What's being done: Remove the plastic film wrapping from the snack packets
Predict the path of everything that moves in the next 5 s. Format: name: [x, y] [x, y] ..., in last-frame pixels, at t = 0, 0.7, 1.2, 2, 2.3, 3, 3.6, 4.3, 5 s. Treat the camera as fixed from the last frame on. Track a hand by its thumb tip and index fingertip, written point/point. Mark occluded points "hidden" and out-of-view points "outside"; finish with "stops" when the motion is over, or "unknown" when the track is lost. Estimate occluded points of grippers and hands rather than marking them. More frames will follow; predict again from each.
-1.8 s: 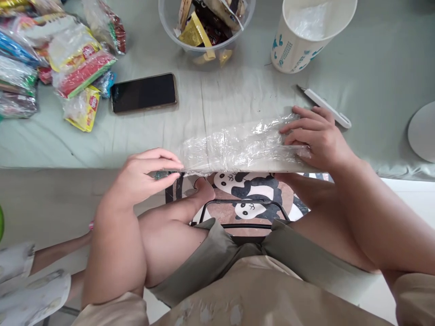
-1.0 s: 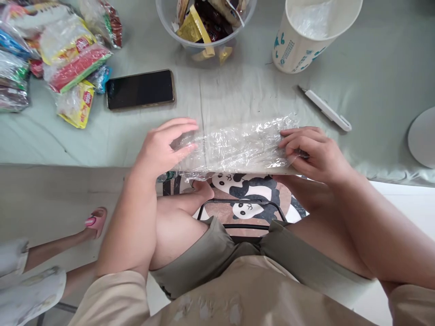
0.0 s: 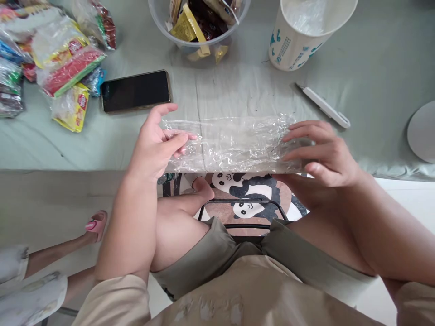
clear plastic film sheet: [232, 145] [229, 143] [233, 161] [231, 133] [235, 138] [240, 138] [244, 137] [240, 135] [263, 128]
left hand: [195, 137]/[178, 109] [174, 118]/[170, 107] [198, 124]/[187, 87] [178, 89]/[197, 109] [196, 97]/[197, 114] [201, 121]/[201, 109] [198, 116]/[198, 108] [201, 105]/[198, 111] [227, 126]/[214, 101]
right hand: [300, 164]/[285, 161] [259, 120]/[270, 140] [272, 143]/[261, 124] [250, 129]/[255, 108] [257, 130]/[263, 114] [261, 130]/[267, 113] [261, 131]/[266, 115] [265, 130]/[268, 117] [300, 110]/[306, 96]

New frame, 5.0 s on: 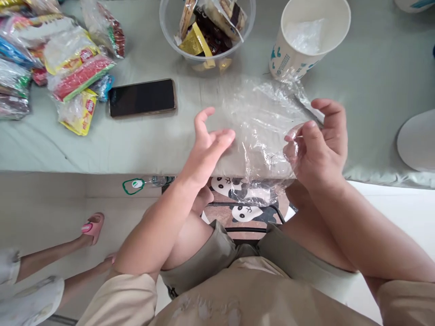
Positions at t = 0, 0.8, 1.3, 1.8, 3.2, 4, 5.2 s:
clear plastic film sheet: [265, 136] [267, 142] [269, 144] [268, 131] [223, 115] [238, 138] [238, 125]
left hand: [231, 133]/[219, 109] [243, 157]/[239, 129] unknown
right hand: [301, 121]/[306, 108] [293, 154]/[301, 131] [293, 164]/[314, 147] [287, 160]/[338, 94] [257, 112]/[256, 101] [249, 135]/[248, 114] [253, 117]/[258, 130]

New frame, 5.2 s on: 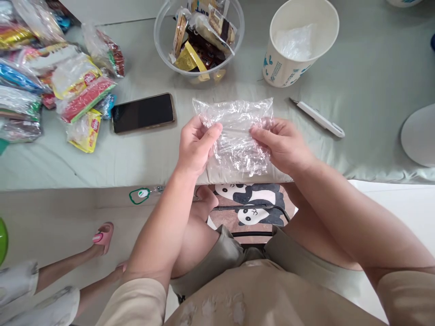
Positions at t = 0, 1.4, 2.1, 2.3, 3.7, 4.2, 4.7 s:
clear plastic film sheet: [235, 134] [245, 141] [250, 139] [253, 144] [317, 6] hidden hidden
left hand: [221, 120]/[213, 132] [230, 131]/[227, 105] [249, 141]/[251, 127] [252, 137]/[252, 136] [251, 127]/[246, 127] [240, 133]/[236, 129] [173, 121]/[176, 128]
right hand: [248, 127]/[255, 137] [250, 155]/[255, 157] [254, 143]/[250, 146] [254, 136]/[257, 129] [312, 17]/[318, 15] [279, 63]/[284, 66] outside

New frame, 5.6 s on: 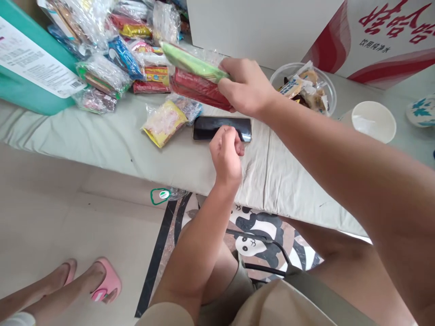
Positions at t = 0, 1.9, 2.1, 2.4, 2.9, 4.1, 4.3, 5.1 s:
bundle of red snack packets: [197, 77] [338, 182] [338, 178] [329, 171] [320, 160] [320, 173] [310, 172] [298, 166]
clear plastic film wrapping: [196, 68] [335, 174] [333, 171] [325, 164] [316, 152] [316, 168] [307, 167] [293, 163]
white utility knife: hidden [371, 173] [368, 178] [350, 175] [324, 180] [379, 179] stops
left hand: [233, 122]/[233, 147] [329, 160]/[310, 160] [328, 162]/[308, 158] [333, 165]/[306, 158] [318, 150]/[293, 140] [321, 156]/[306, 149] [317, 147]/[297, 151] [269, 127]/[259, 139]
right hand: [221, 86]/[229, 85] [378, 184]/[342, 186] [374, 185]/[342, 189] [354, 184]/[327, 188] [322, 191]/[309, 197] [318, 192]/[309, 185] [314, 193]/[309, 190] [343, 204]/[334, 207]

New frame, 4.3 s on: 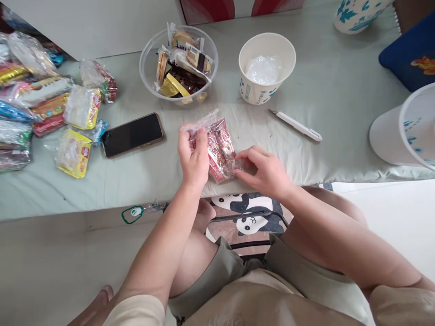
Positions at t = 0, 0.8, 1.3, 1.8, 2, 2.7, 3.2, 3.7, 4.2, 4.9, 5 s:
bundle of red snack packets: [217, 150] [197, 151] [224, 153] [248, 159] [248, 160] [235, 161] [231, 155] [231, 149] [232, 144] [229, 150] [229, 150]
clear plastic film wrapping: [217, 146] [194, 148] [221, 142] [243, 147] [243, 147] [234, 156] [236, 151] [261, 148] [245, 151] [245, 147] [245, 147]
left hand: [199, 125]/[201, 133] [153, 122]/[165, 135] [195, 123]/[203, 133] [229, 143]/[220, 154] [226, 143]/[220, 154] [232, 139]/[230, 152] [234, 152]/[237, 148] [221, 158]/[233, 147] [236, 149]/[227, 150] [227, 159]/[227, 163] [223, 159]/[223, 162]
right hand: [239, 168]/[236, 166] [257, 171]/[248, 178] [252, 160]/[252, 142] [242, 146]/[246, 141] [243, 146]/[247, 141] [240, 155]/[252, 142] [244, 159]/[254, 158] [288, 142]/[293, 129] [258, 161]/[245, 161] [250, 147]/[242, 118] [249, 151]/[239, 123]

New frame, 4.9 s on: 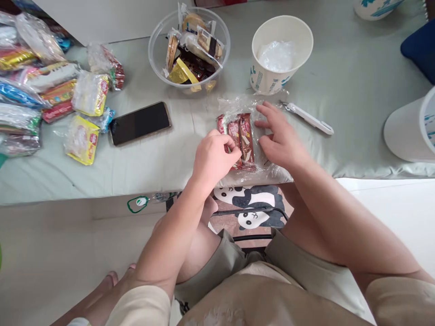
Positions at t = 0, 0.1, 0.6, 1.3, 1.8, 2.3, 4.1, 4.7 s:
bundle of red snack packets: [238, 140] [238, 140] [238, 140] [238, 140] [238, 140] [238, 140] outside outside
clear plastic film wrapping: [253, 138] [253, 138] [241, 143] [234, 145] [241, 146] [226, 141] stops
left hand: [233, 150]/[234, 154] [230, 150]/[230, 153] [219, 152]/[222, 156] [184, 185]/[178, 192] [225, 116]/[223, 120] [215, 110]/[200, 103] [176, 31]/outside outside
right hand: [258, 139]/[251, 108] [256, 142]/[247, 113] [248, 169]/[237, 126] [245, 174]/[235, 128] [243, 157]/[238, 122] [253, 128]/[259, 97] [256, 141]/[244, 124] [254, 141]/[244, 129]

